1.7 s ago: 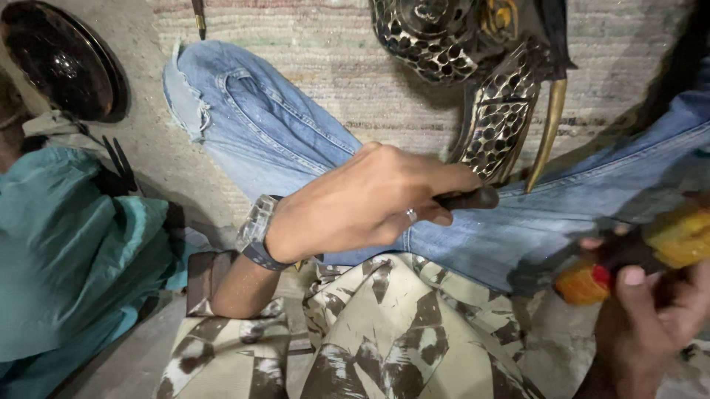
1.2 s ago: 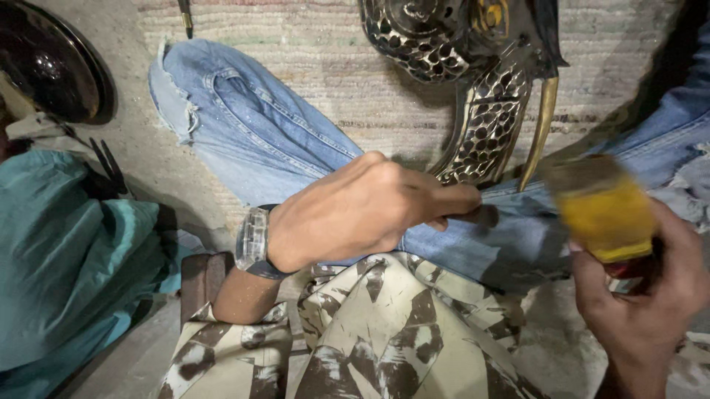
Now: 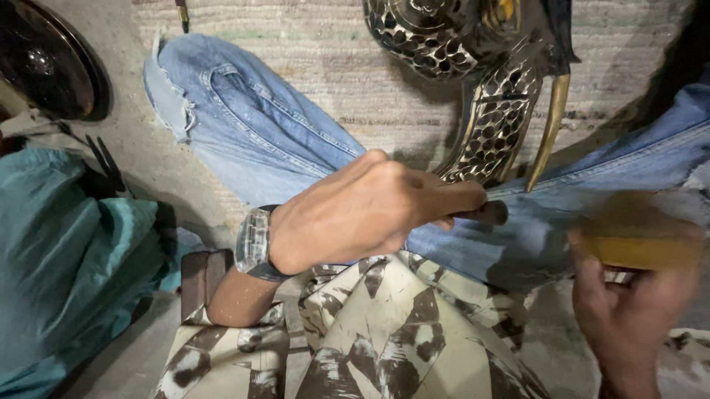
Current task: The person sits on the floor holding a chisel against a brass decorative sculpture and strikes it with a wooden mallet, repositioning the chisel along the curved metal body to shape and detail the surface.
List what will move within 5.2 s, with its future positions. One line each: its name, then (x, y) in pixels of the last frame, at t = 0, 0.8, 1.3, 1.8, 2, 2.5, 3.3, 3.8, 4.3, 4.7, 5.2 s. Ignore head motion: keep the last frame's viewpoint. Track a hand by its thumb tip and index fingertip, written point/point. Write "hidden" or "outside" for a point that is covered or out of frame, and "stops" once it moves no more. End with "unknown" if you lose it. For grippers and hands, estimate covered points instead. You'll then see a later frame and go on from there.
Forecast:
yellow-wrapped wooden mallet: (635, 238) (557, 213) (588, 215) (566, 215) (661, 238) (568, 228) (661, 228) (654, 239) (653, 239) (655, 252) (651, 260)
left hand: (415, 212)/(484, 190) (425, 205)/(480, 189) (404, 197)/(470, 194) (425, 212)/(490, 194) (423, 208)/(490, 192) (421, 203)/(484, 190) (416, 194)/(481, 197) (432, 213)/(490, 193) (438, 214)/(491, 190) (443, 214)/(487, 193) (436, 204)/(480, 190)
right hand: (583, 241)/(631, 205) (576, 234)/(619, 208) (576, 227)/(621, 205) (589, 234)/(616, 223) (589, 229)/(624, 211) (580, 236)/(600, 234) (580, 240)/(646, 214) (566, 253)/(634, 220) (564, 242)/(601, 217) (562, 237)/(599, 230) (561, 234)/(604, 224)

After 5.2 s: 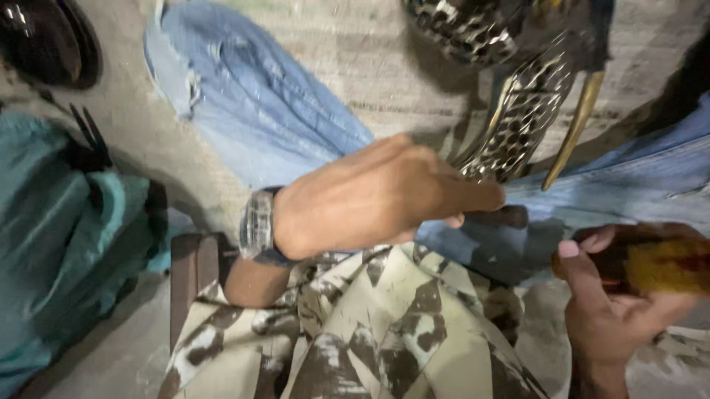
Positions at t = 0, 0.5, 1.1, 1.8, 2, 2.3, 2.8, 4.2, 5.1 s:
yellow-wrapped wooden mallet: (655, 265) (661, 265) (667, 250) (656, 254) (655, 266) (660, 268) (649, 261) (655, 265) (660, 256)
left hand: (453, 201)/(499, 190) (448, 206)/(495, 189) (456, 203)/(508, 189) (459, 206)/(507, 191) (451, 205)/(499, 195) (462, 204)/(512, 192) (447, 203)/(508, 188) (457, 200)/(504, 189) (419, 209)/(493, 187)
right hand: (567, 235)/(611, 228) (575, 239)/(618, 225) (572, 247)/(636, 231) (558, 247)/(591, 225) (568, 248)/(597, 236) (577, 239)/(640, 222) (550, 253)/(591, 228) (564, 246)/(578, 253) (551, 245)/(615, 210)

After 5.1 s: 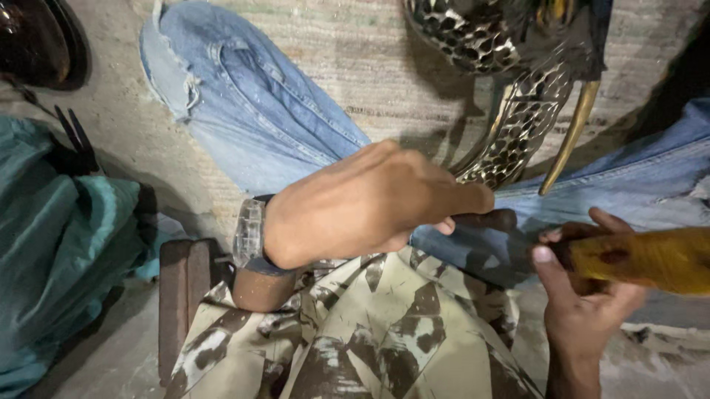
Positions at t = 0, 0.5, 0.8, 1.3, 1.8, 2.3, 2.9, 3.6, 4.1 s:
dark metal chisel: (484, 219) (483, 226) (485, 224) (481, 223) (481, 221) (487, 221) (469, 213) (472, 223) (468, 224)
yellow-wrapped wooden mallet: (641, 259) (614, 246) (655, 255) (558, 231) (593, 250) (652, 271) (650, 259) (643, 240) (550, 231)
left hand: (417, 216)/(490, 195) (425, 213)/(493, 197) (430, 212)/(493, 202) (428, 216)/(493, 194) (449, 206)/(488, 200) (460, 213)/(496, 205) (402, 217)/(483, 184) (418, 222)/(473, 202) (420, 221)/(476, 197)
right hand: (540, 250)/(599, 216) (568, 243)/(642, 222) (577, 238)/(643, 209) (555, 244)/(614, 205) (561, 240)/(596, 225) (565, 228)/(654, 218) (577, 249)/(666, 231) (544, 243)/(589, 222) (542, 238)/(595, 206)

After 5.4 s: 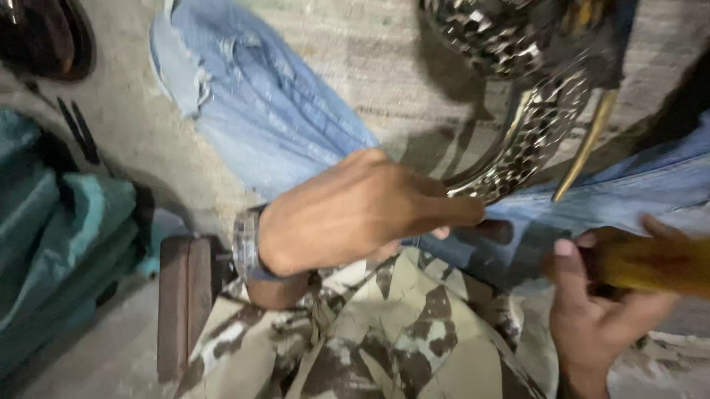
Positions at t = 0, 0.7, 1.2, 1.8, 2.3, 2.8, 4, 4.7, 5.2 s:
dark metal chisel: (484, 231) (479, 228) (463, 213) (473, 224) (473, 231) (476, 235) (474, 233) (463, 238) (404, 96)
yellow-wrapped wooden mallet: (643, 265) (612, 243) (635, 269) (632, 247) (628, 263) (602, 267) (575, 255) (565, 239) (635, 206)
left hand: (424, 218)/(486, 204) (427, 199)/(476, 202) (393, 225)/(463, 191) (403, 217)/(465, 204) (406, 217)/(471, 193) (410, 215)/(473, 199) (401, 228)/(471, 199) (401, 238)/(462, 201) (401, 116)/(421, 54)
right hand: (559, 245)/(592, 238) (552, 254)/(618, 227) (565, 263)/(645, 232) (529, 256)/(593, 228) (540, 244)/(612, 218) (534, 242)/(603, 221) (553, 260)/(622, 247) (541, 256)/(583, 236) (577, 199)/(631, 182)

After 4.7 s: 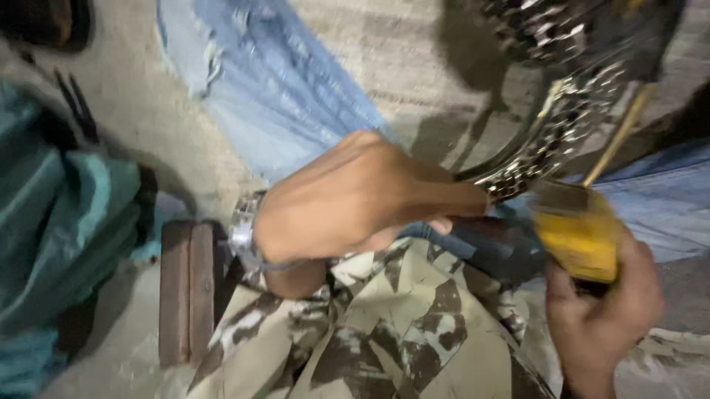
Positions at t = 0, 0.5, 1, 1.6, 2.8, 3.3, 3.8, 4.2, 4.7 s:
dark metal chisel: (484, 228) (440, 80) (578, 160) (525, 221) (528, 240) (531, 242) (535, 243) stops
yellow-wrapped wooden mallet: (577, 233) (651, 201) (695, 175) (688, 234) (670, 273) (676, 277) (679, 280) stops
brass elephant head sculpture: (590, 53) (590, 55) (617, 56) (632, 67) stops
left hand: (420, 228)/(484, 192) (430, 102)/(469, 34) (532, 193)/(572, 138) (472, 207)/(541, 205) (474, 218)/(527, 217) (476, 211)/(528, 217) (480, 211)/(537, 219) (490, 213)/(536, 224) (490, 212)/(542, 221)
right hand: (551, 249)/(596, 230) (592, 193)/(647, 176) (648, 161)/(709, 139) (630, 233)/outside (611, 266)/(680, 243) (614, 260)/(682, 240) (624, 274)/(683, 244) (622, 263)/(665, 252) (622, 266)/(689, 243)

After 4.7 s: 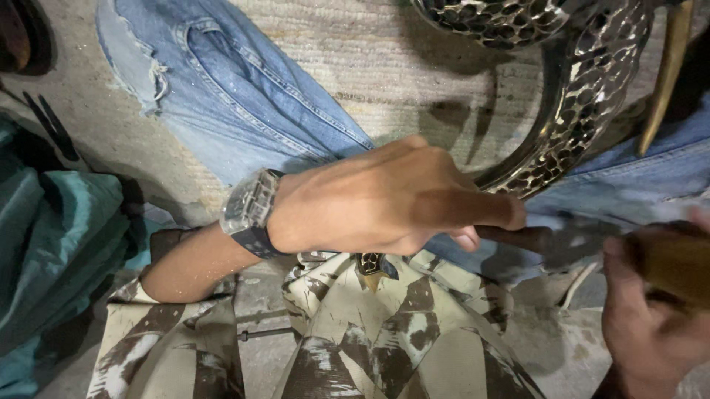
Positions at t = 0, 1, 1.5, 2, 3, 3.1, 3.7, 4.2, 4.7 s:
dark metal chisel: (513, 237) (510, 241) (533, 246) (484, 225) (501, 236) (491, 235) (497, 238) (494, 236) (486, 236)
yellow-wrapped wooden mallet: (672, 264) (629, 263) (681, 258) (671, 245) (671, 266) (583, 243) (657, 267) (648, 235) (584, 240)
left hand: (463, 207)/(515, 215) (484, 220)/(526, 213) (470, 234)/(543, 224) (429, 221)/(489, 213) (437, 228)/(491, 217) (435, 228)/(489, 215) (469, 232)/(503, 224) (431, 237)/(493, 219) (430, 228)/(493, 212)
right hand: (609, 253)/(678, 226) (606, 258)/(662, 239) (608, 254)/(679, 228) (616, 267)/(658, 241) (596, 259)/(640, 223) (592, 267)/(637, 222) (658, 272)/(667, 252) (609, 258)/(669, 214) (603, 247)/(643, 204)

